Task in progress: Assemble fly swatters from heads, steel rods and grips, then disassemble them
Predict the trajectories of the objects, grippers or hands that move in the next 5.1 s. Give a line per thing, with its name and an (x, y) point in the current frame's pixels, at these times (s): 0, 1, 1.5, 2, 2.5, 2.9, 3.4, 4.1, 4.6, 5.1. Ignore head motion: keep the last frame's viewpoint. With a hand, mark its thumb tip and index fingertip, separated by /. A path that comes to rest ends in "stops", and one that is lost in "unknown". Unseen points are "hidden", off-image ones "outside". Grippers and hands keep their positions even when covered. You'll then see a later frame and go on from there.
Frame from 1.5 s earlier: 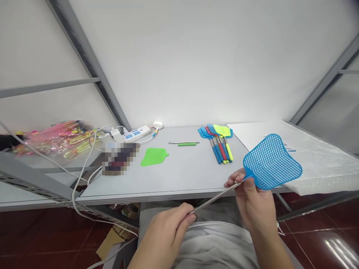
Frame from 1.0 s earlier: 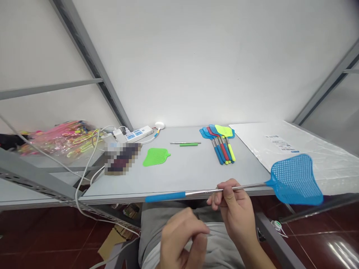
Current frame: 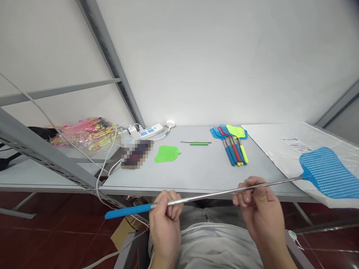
blue telescopic fly swatter: (244, 189) (253, 186) (253, 186) (249, 182) (267, 186) (266, 189) (266, 193) (259, 186) (264, 197) (233, 182)
left hand: (167, 194)/(168, 216) (136, 187)/(144, 204) (164, 185)/(171, 185) (143, 183)/(146, 188) (185, 186)/(192, 184) (151, 186)/(165, 185) (156, 190)/(167, 191) (146, 189)/(157, 189) (172, 191)/(183, 192) (138, 186)/(150, 185)
right hand: (255, 185)/(247, 186) (290, 177)/(280, 183) (243, 180)/(236, 185) (284, 176)/(269, 179) (249, 179)/(245, 181) (255, 181)/(250, 187) (247, 186)/(241, 195) (247, 183)/(243, 185) (226, 191)/(218, 185) (281, 173)/(264, 166)

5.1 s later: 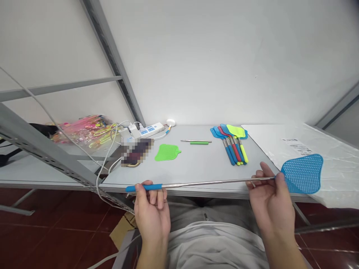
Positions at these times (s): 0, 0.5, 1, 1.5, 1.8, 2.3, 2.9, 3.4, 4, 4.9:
blue telescopic fly swatter: (233, 181) (232, 179) (218, 178) (209, 163) (238, 154) (249, 130) (239, 133) (230, 136) stops
steel telescopic rod: (196, 141) (196, 141) (196, 141) (196, 141) (196, 141) (196, 141) (196, 141) (194, 140) (196, 148) (258, 138)
green handle grip: (199, 143) (199, 143) (199, 143) (199, 143) (199, 143) (199, 143) (199, 143) (199, 143) (201, 159) (204, 168)
left hand: (138, 184)/(150, 183) (169, 182)/(180, 184) (167, 178)/(177, 181) (174, 181)/(182, 178) (231, 195)/(242, 173) (203, 163)/(206, 157) (196, 163)/(197, 159) (204, 153)/(201, 143) (192, 159)/(198, 155) (209, 169)/(211, 164)
right hand: (280, 172)/(264, 166) (244, 180)/(227, 167) (255, 173)/(258, 163) (237, 169)/(229, 166) (238, 166)/(221, 164) (250, 134)/(248, 132) unknown

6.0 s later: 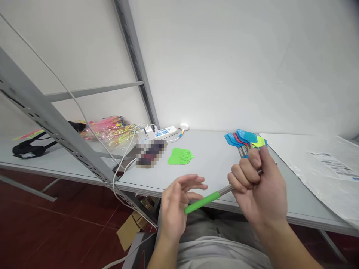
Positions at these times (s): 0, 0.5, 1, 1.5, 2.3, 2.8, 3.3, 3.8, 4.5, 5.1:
green swatter head: (180, 156) (180, 156) (180, 156) (174, 158) (229, 155) (270, 153) (266, 155) (262, 151) (252, 125) (286, 108)
steel telescopic rod: (231, 187) (214, 199) (187, 169) (166, 171) (198, 178) (228, 189) (226, 192) (226, 186) (216, 132) (239, 125)
green handle grip: (202, 203) (195, 212) (184, 184) (167, 183) (192, 188) (210, 204) (208, 206) (207, 200) (208, 141) (189, 151)
left hand: (180, 183)/(198, 178) (162, 185)/(188, 191) (190, 185)/(190, 183) (168, 182)/(173, 182) (193, 189)/(195, 184) (217, 202)/(216, 193) (216, 206)/(214, 194) (215, 196)/(216, 187) (213, 148)/(217, 159) (219, 150)/(214, 159)
right hand: (261, 146)/(257, 167) (239, 167)/(227, 192) (197, 143)/(184, 156) (171, 167)/(176, 149) (233, 162)/(227, 157) (274, 169)/(271, 160) (268, 171)/(264, 161) (259, 168)/(251, 161) (234, 133)/(226, 136) (264, 120)/(258, 125)

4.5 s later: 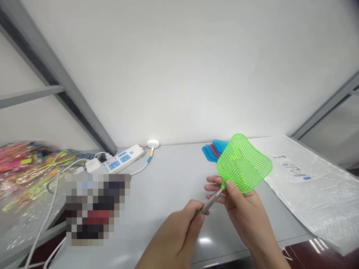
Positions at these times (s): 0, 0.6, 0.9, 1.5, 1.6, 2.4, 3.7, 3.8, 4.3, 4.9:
green swatter head: (243, 164) (271, 137) (271, 140) outside outside hidden outside outside (356, 161) (301, 169)
steel telescopic rod: (209, 204) (225, 178) (219, 188) (226, 215) (232, 205) (266, 186) (256, 188) (256, 190) (246, 189) (210, 188)
green handle grip: (196, 214) (167, 242) (152, 256) (91, 267) (96, 244) (150, 206) (118, 208) (116, 210) (153, 215) (129, 207)
left hand: (202, 213)/(208, 222) (207, 198)/(203, 212) (206, 208)/(203, 213) (163, 234)/(154, 253) (164, 225)/(155, 238) (189, 248)/(202, 246) (136, 201)/(151, 196) (137, 203)/(152, 199) (174, 205)/(185, 201) (152, 196)/(164, 194)
right hand: (226, 181)/(215, 181) (251, 151)/(245, 156) (244, 165)/(236, 168) (293, 188)/(282, 190) (311, 180)/(307, 183) (284, 170)/(283, 183) (293, 177)/(283, 180) (290, 178)/(283, 181) (247, 184)/(238, 188) (288, 170)/(267, 171)

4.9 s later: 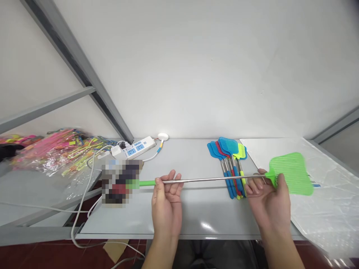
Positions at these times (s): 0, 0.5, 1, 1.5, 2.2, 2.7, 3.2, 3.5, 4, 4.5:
green swatter head: (290, 173) (264, 173) (248, 167) (235, 139) (225, 141) (234, 161) (203, 156) (198, 148) (198, 151) (198, 148)
steel telescopic rod: (205, 179) (188, 179) (204, 179) (230, 155) (223, 154) hidden hidden hidden hidden hidden
green handle grip: (141, 184) (144, 185) (182, 185) (236, 170) hidden hidden hidden hidden hidden (168, 155)
bunch of colorful fly swatters: (230, 166) (230, 166) (230, 166) (235, 163) (229, 163) (215, 173) (188, 166) (187, 158) stops
left hand: (158, 179)/(167, 178) (136, 178)/(137, 188) (179, 181)/(186, 177) (242, 178)/(244, 174) (236, 163)/(225, 154) (210, 184)/(214, 166) (181, 174)/(177, 162) (182, 164)/(179, 153) (161, 162)/(156, 153) (178, 170)/(170, 155)
right hand: (281, 173)/(261, 171) (249, 172)/(249, 176) (234, 168)/(236, 180) (249, 169)/(247, 166) (235, 174)/(228, 174) (225, 181)/(212, 166) (184, 172)/(182, 167) (182, 165)/(179, 155) (177, 166)/(173, 153) (181, 167)/(176, 151)

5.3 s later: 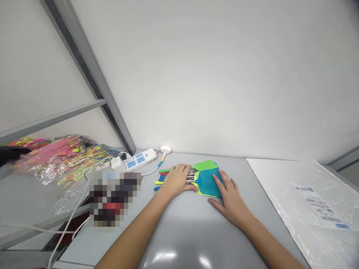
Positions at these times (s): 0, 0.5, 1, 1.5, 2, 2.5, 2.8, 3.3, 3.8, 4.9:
green swatter head: (205, 165) (207, 171) (207, 171) (207, 171) (207, 173) (207, 173) (207, 173) (210, 172) (243, 194) (247, 207)
steel telescopic rod: hidden hidden hidden hidden (186, 164) (186, 164) (186, 164) (185, 164) (204, 195) (202, 231)
green handle grip: (164, 171) (165, 170) (165, 166) (171, 159) (174, 160) (174, 160) (174, 160) (173, 162) (183, 199) (191, 238)
bunch of colorful fly swatters: (190, 178) (191, 178) (191, 176) (192, 170) stops
left hand: (199, 189)/(193, 168) (196, 180)/(192, 172) (195, 181)/(193, 169) (198, 180)/(195, 164) (198, 201)/(198, 182) (197, 224)/(193, 201) (195, 225)/(193, 203) (194, 230)/(193, 213) (173, 214)/(169, 195) (193, 238)/(179, 257)
right hand: (211, 197)/(212, 175) (211, 191)/(212, 177) (214, 190)/(222, 171) (219, 186)/(225, 173) (221, 207)/(229, 190) (205, 232)/(208, 207) (207, 229)/(204, 217) (177, 161)/(182, 164) (193, 200)/(196, 201) (211, 225)/(209, 234)

